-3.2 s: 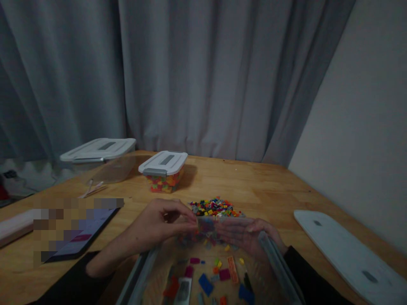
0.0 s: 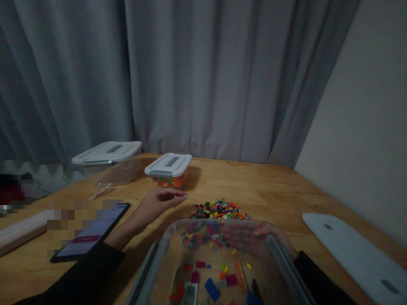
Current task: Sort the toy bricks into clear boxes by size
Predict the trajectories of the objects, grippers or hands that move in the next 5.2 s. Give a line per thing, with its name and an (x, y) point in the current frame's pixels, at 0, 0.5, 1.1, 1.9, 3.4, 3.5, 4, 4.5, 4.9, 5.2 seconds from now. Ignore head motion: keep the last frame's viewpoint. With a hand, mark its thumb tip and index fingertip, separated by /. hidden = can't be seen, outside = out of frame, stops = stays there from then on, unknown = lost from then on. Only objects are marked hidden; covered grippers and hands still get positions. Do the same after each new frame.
small light gray brick: (186, 197) (190, 209) (192, 233) hidden hidden hidden hidden hidden hidden hidden
small blue-gray brick: hidden hidden hidden hidden hidden hidden (190, 214) (192, 225) (193, 226) (187, 266)
left hand: (185, 198)/(185, 197) (188, 211)/(186, 207) (189, 234)/(191, 230) (188, 200)/(188, 201) (192, 216)/(191, 219) (194, 216)/(192, 218) (191, 212)/(187, 218) (191, 222)/(191, 228) (187, 217)/(194, 225) (186, 195)/(189, 199)

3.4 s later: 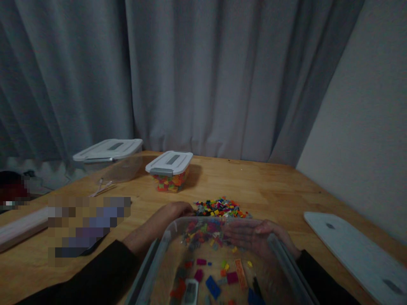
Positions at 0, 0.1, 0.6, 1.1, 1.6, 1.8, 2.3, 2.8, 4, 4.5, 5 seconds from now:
small blue-gray brick: hidden hidden (192, 212) (194, 223) (195, 224) (189, 264) stops
left hand: (194, 214)/(193, 217) (195, 214)/(194, 216) (193, 210)/(188, 216) (193, 220)/(193, 226) (189, 215)/(196, 223) (187, 193)/(191, 197) (198, 222)/(202, 209) (194, 217)/(195, 209) (190, 233)/(191, 228) (190, 231)/(193, 230) (188, 235)/(195, 225)

